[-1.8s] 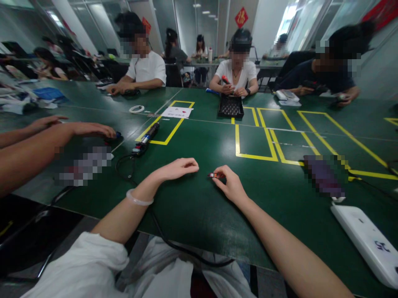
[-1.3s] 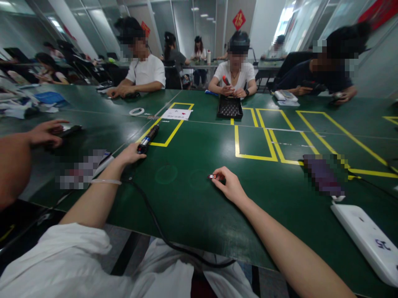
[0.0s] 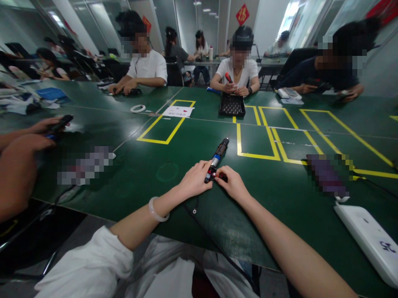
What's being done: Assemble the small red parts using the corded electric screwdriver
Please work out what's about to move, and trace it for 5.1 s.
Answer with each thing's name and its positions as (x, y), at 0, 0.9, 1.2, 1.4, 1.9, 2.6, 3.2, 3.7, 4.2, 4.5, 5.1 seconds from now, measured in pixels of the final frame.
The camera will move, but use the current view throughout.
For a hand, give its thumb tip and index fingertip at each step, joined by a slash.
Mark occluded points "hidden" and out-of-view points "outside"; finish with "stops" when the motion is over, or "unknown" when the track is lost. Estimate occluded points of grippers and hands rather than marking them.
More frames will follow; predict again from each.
black and blue corded electric screwdriver: (217, 158) (209, 154) (179, 144) (163, 142) (160, 138) (156, 142) (156, 142) (156, 142) (156, 142) (158, 140) (194, 149)
left hand: (211, 182)/(216, 162) (203, 172)/(202, 155) (175, 161)/(172, 147) (161, 155)/(158, 143) (156, 152)/(151, 150) (216, 171)/(218, 164) (216, 177)/(215, 173) (214, 177)/(215, 171) (169, 155)/(164, 140) (156, 157)/(154, 146) (195, 169)/(191, 156)

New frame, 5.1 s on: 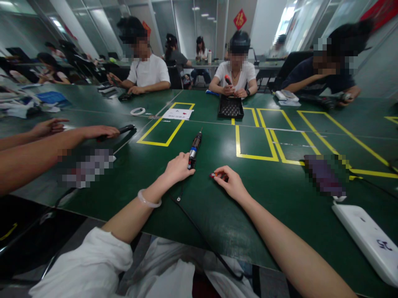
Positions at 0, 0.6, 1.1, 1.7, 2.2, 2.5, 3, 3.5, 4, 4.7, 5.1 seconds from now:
black and blue corded electric screwdriver: (194, 151) (217, 159) (217, 158) (179, 149) (155, 140) (157, 139) (152, 143) (152, 143) (152, 143) (152, 143) (156, 142)
left hand: (195, 170)/(191, 158) (214, 182)/(213, 165) (216, 178)/(213, 161) (177, 165)/(173, 151) (153, 155)/(147, 145) (157, 150)/(153, 150) (219, 171)/(223, 164) (216, 172)/(215, 170) (214, 174)/(215, 170) (166, 155)/(161, 144) (157, 160)/(151, 150)

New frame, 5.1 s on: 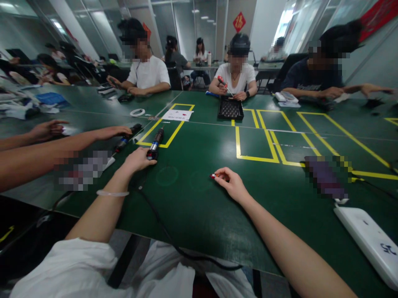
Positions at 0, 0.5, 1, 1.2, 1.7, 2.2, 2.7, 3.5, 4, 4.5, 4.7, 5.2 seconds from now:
black and blue corded electric screwdriver: (155, 144) (195, 152) (217, 162) (217, 162) (217, 161) (216, 159) (198, 150) (162, 141) (160, 139) stops
small red part with metal tip: (214, 175) (215, 175) (214, 178) (214, 178) hidden hidden hidden hidden hidden (154, 152) (154, 152) hidden
left hand: (156, 161)/(150, 152) (195, 172)/(191, 160) (213, 184)/(213, 168) (213, 184)/(213, 167) (217, 180)/(213, 165) (213, 179)/(212, 162) (197, 167)/(194, 153) (161, 154)/(156, 144) (159, 155)/(154, 145) (158, 156)/(154, 151) stops

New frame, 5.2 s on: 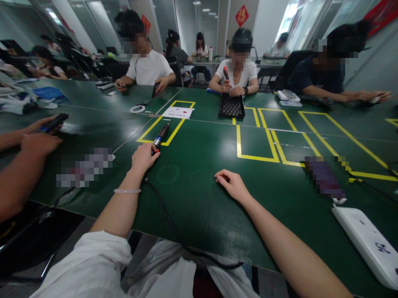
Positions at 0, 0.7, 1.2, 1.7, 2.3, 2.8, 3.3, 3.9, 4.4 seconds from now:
black and blue corded electric screwdriver: (160, 137) (159, 138) (164, 138) (162, 142) (162, 142) (162, 142) (161, 139) (191, 148) (221, 163)
left hand: (159, 153)/(155, 150) (155, 148)/(154, 148) (161, 142)/(164, 143) (214, 172)/(212, 166) (217, 174)/(217, 176) (214, 176)/(216, 172) (163, 154)/(155, 147) (194, 165)/(188, 153) (216, 183)/(216, 164)
right hand: (218, 177)/(215, 178) (218, 177)/(215, 178) (219, 178)/(216, 179) (218, 180)/(216, 169) (218, 178)/(218, 175) (217, 179)/(218, 175) (217, 178)/(217, 175) (219, 175)/(219, 173) (220, 178)/(220, 177)

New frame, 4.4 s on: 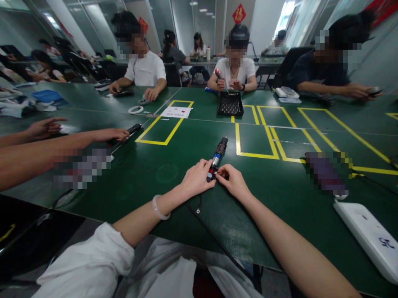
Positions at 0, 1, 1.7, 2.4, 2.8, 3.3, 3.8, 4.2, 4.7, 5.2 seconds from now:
black and blue corded electric screwdriver: (217, 158) (218, 153) (162, 134) (154, 135) (154, 135) (154, 135) (154, 135) (154, 135) (156, 135) (161, 138)
left hand: (214, 180)/(214, 162) (211, 172)/(211, 155) (160, 149)/(155, 139) (165, 143)/(163, 142) (216, 168)/(221, 161) (215, 169)/(214, 173) (215, 175)/(214, 171) (214, 176)/(213, 170) (162, 148)/(152, 135) (166, 154)/(159, 145)

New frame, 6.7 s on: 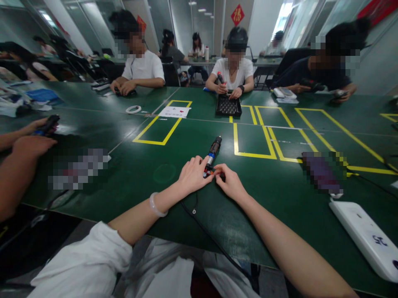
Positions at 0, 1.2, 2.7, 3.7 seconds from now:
black and blue corded electric screwdriver: (212, 156) (154, 135) stops
left hand: (213, 174)/(210, 158) (153, 149)/(147, 146) (214, 173)/(214, 170) (164, 151)/(157, 138)

